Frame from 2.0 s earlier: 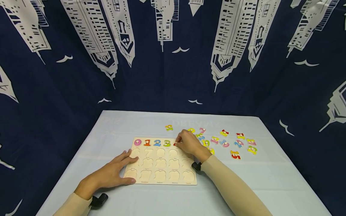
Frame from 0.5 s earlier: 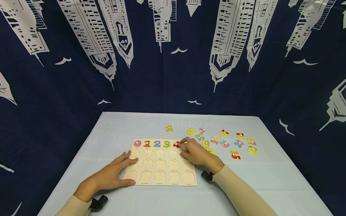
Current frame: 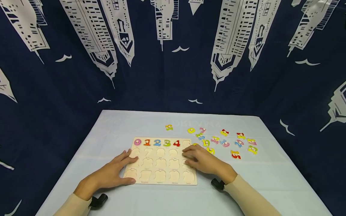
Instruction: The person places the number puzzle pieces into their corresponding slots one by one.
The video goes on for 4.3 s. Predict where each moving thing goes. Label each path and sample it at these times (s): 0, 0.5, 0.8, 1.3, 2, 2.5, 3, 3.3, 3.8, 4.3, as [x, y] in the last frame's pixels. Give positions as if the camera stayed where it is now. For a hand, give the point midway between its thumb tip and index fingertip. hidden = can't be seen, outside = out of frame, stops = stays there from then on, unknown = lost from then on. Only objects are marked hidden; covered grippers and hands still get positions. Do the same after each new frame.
yellow number 5 puzzle piece: [211, 151] [211, 151] [211, 151] [211, 151] [211, 151] [210, 151] [207, 149] [200, 146] [187, 145] [185, 144]
right hand: [188, 158] [209, 149] [217, 149] [220, 153] [218, 152] [213, 151] [210, 148] [204, 145] [191, 144] [190, 143]

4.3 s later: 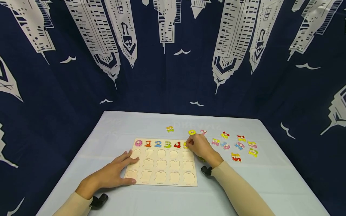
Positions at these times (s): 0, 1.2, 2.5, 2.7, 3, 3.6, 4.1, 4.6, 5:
orange number 6 puzzle piece: [196, 148] [196, 148] [197, 149] [189, 146] [165, 149] [136, 154] stops
right hand: [190, 145] [200, 143] [199, 148] [191, 146] [168, 148] [140, 152] stops

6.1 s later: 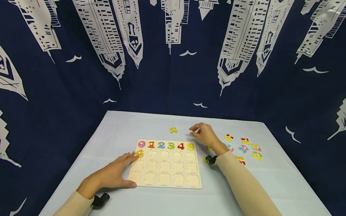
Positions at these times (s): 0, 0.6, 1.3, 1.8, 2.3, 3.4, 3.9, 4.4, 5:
pink number 7 puzzle piece: [207, 134] [207, 134] [200, 132] [172, 145] [156, 154] [153, 154] stops
right hand: [194, 132] [211, 134] [204, 131] [177, 144] [161, 153] [173, 140] [198, 132] [199, 135] [197, 135]

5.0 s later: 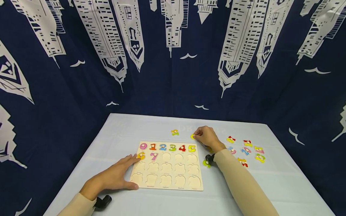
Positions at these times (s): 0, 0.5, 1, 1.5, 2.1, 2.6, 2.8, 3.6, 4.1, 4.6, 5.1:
yellow number 8 puzzle piece: [194, 136] [188, 136] [169, 155] [165, 156] stops
green number 9 puzzle piece: [207, 163] [207, 163] [207, 163] [207, 163] [207, 163] [207, 163] [207, 163] [198, 159] [179, 158] stops
right hand: [198, 137] [192, 137] [174, 153] [170, 157] [173, 156] [193, 161] [202, 163] [202, 159] [184, 158] stops

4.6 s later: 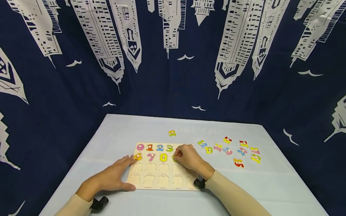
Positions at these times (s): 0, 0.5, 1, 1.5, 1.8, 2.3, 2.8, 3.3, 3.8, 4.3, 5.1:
blue and pink number 10 puzzle piece: [227, 151] [227, 151] [227, 151] [227, 151] [227, 151] [227, 151] [226, 151] [207, 153] [188, 158] stops
right hand: [178, 158] [179, 159] [182, 160] [188, 161] [199, 157] [231, 149] [230, 151] [210, 154] [192, 159] [192, 159] [195, 157]

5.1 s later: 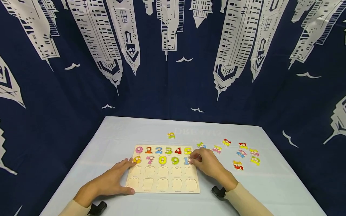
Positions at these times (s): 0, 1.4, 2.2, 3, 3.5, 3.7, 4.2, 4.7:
yellow and red number 11 puzzle piece: [243, 146] [242, 146] [219, 143] [170, 161] [144, 170] [137, 171] stops
right hand: [194, 159] [246, 145] [221, 142] [173, 163] [146, 170] [139, 171] [138, 171] [148, 168]

